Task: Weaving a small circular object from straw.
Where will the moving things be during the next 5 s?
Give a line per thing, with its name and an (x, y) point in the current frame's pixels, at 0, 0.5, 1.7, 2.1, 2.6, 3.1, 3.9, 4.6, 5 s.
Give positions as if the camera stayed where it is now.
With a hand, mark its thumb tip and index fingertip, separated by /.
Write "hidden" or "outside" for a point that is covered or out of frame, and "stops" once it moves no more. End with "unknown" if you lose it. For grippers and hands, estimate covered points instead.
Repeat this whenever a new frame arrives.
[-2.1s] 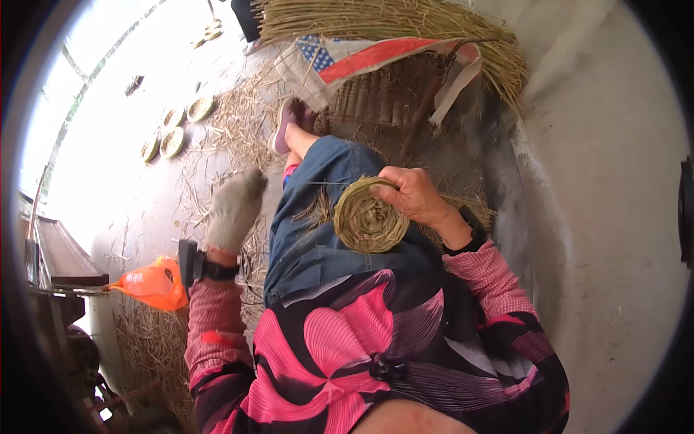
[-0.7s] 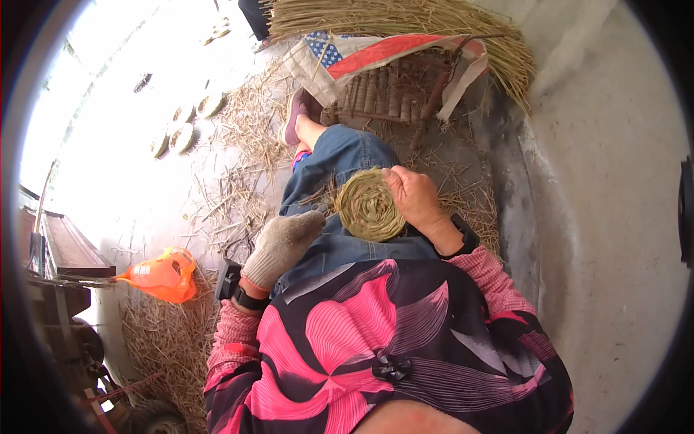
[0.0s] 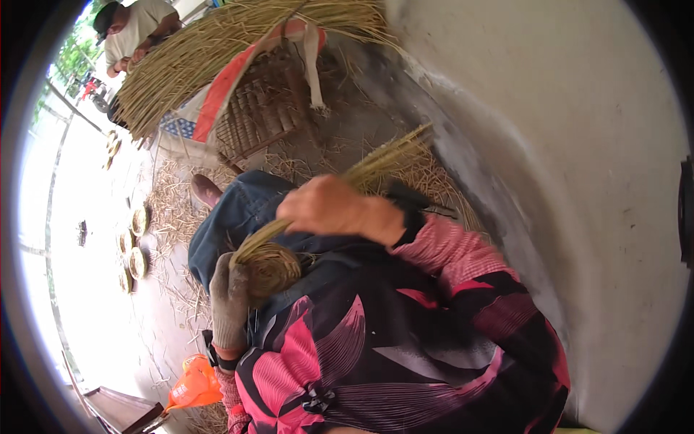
small coiled straw basket: (267, 270) (259, 272) (243, 281) (232, 287) (246, 274) (275, 267) (275, 261) stops
few thin straw strands: hidden hidden hidden (414, 226) (511, 141) outside (259, 44) hidden hidden
left hand: (241, 264)/(244, 258) (224, 267)/(228, 258) (213, 264)/(212, 261) (204, 265)/(200, 263) (218, 255)/(218, 250) (244, 262)/(251, 257) stops
right hand: (291, 223)/(295, 211) (463, 201)/(467, 198) (417, 237)/(420, 226) (415, 243)/(416, 240) (535, 125)/(523, 129) outside (269, 18)/(281, 22) (201, 87)/(203, 83) (207, 90)/(205, 93)

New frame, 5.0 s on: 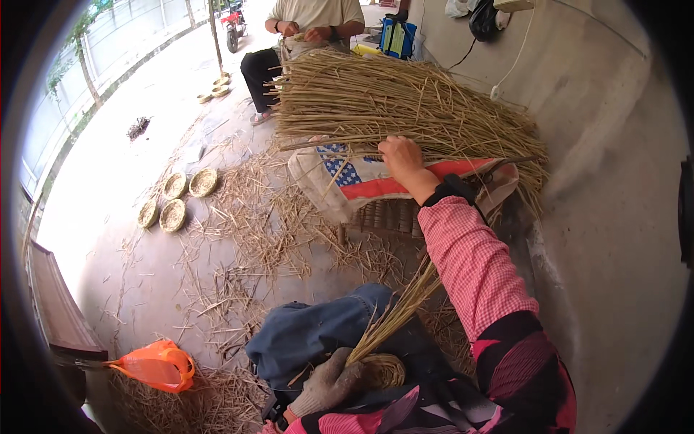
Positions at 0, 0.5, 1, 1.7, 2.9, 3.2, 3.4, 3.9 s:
handful of straw stalks: hidden hidden hidden (371, 172) (383, 159) (388, 151) (382, 158) (529, 116)
right hand: (386, 153)/(382, 153) (408, 155)/(402, 151) (394, 155)/(391, 147) (384, 164)/(381, 161) (389, 152)/(391, 128) (393, 148)/(395, 130) (385, 165)/(385, 154) (533, 93)/(528, 97)

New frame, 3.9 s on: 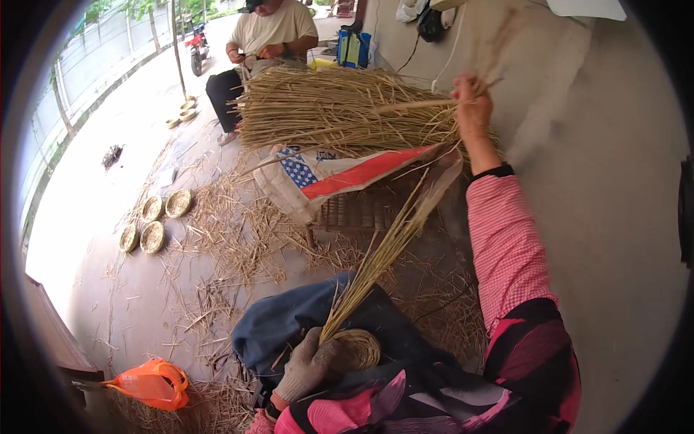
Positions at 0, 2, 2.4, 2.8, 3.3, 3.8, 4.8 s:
handful of straw stalks: (461, 100) (517, 257) (471, 268) (452, 265) (453, 260) (442, 265) (451, 262)
left hand: (332, 345)/(329, 335) (486, 305)/(483, 277) (467, 298)/(464, 298) (454, 283)/(453, 287) (458, 286)/(455, 288) (454, 279)/(449, 281) (459, 279)/(459, 276)
right hand: (462, 79)/(459, 83) (535, 229)/(518, 239) (534, 241)/(515, 239) (563, 254)/(552, 252) (538, 247)/(528, 248) (560, 233)/(547, 235) (510, 265)/(493, 260)

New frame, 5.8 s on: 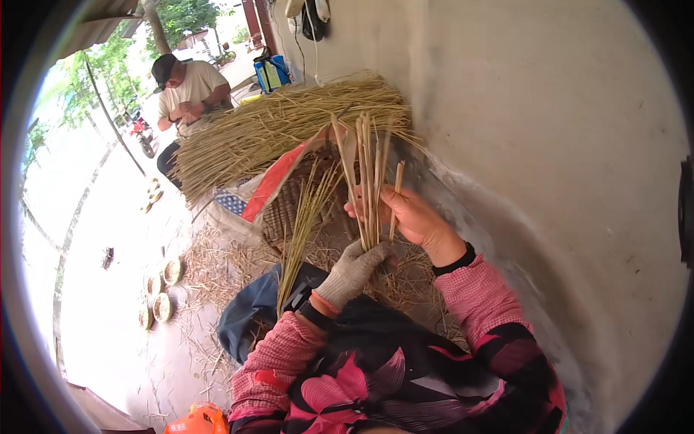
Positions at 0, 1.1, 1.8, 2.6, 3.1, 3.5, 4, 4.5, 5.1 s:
handful of straw stalks: (371, 222) (384, 204) (396, 226) (377, 227) (412, 251) (379, 226) (407, 233) (403, 215) (360, 259)
left hand: (384, 245)/(390, 246) (374, 233)/(363, 198) (388, 250)/(390, 253) (370, 251)/(374, 252) (400, 271)/(397, 269) (373, 247)/(376, 249) (395, 262)/(397, 257) (314, 195)/(304, 164) (328, 250)/(330, 250)
right hand: (380, 183)/(356, 192) (373, 143)/(369, 165) (402, 204)/(397, 203) (466, 203)/(463, 210) (450, 202)/(449, 207) (491, 208)/(494, 212) (441, 183)/(417, 188) (392, 218)/(400, 209) (335, 247)/(339, 268)

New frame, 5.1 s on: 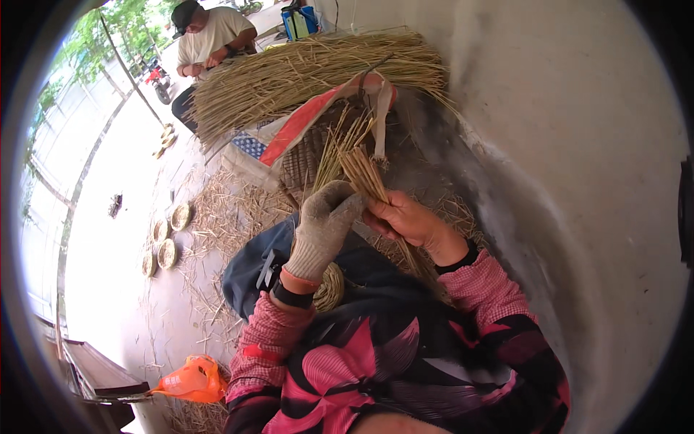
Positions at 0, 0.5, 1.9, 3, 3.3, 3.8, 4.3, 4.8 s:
handful of straw stalks: (390, 215) (383, 217) (370, 218) (379, 221) (381, 234) (378, 237) (369, 224) (368, 225)
left hand: (357, 201)/(358, 201) (343, 189)/(348, 185) (348, 208)/(354, 200) (327, 205)/(321, 162) (351, 240)/(362, 212) (350, 248)/(355, 232) (307, 219)/(304, 189) (340, 226)/(339, 217)
right hand: (366, 199)/(366, 222) (363, 210)/(361, 233) (359, 223)/(356, 215) (365, 223)/(362, 221) (361, 247)/(351, 240) (363, 252)/(356, 257) (363, 221)/(362, 232) (350, 219)/(353, 229)

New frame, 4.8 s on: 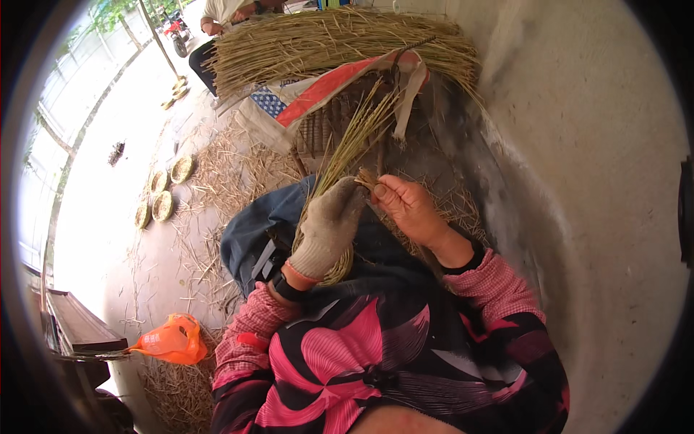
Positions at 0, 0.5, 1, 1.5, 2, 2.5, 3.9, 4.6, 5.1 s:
small coiled straw basket: (327, 258) (322, 256) (318, 255) (318, 256) (323, 257) (322, 256) (327, 265) (332, 266) (331, 272)
handful of straw stalks: (388, 201) (381, 199) (393, 235) (395, 243) (395, 190) (396, 184) (402, 183) (409, 218) (400, 249)
left hand: (359, 197)/(359, 187) (359, 200)/(355, 170) (302, 215)/(294, 213) (310, 208)/(307, 207) (307, 204)/(312, 205) (314, 202)/(317, 204) (322, 234)/(322, 232) (326, 249)/(323, 240) (320, 263)/(312, 252)
right hand: (372, 191)/(371, 203) (365, 184)/(364, 187) (333, 261)/(336, 257) (338, 265)/(342, 258) (346, 214)/(344, 209) (342, 219)/(340, 218) (340, 228)/(344, 215) (342, 246)/(348, 234) (323, 251)/(339, 252)

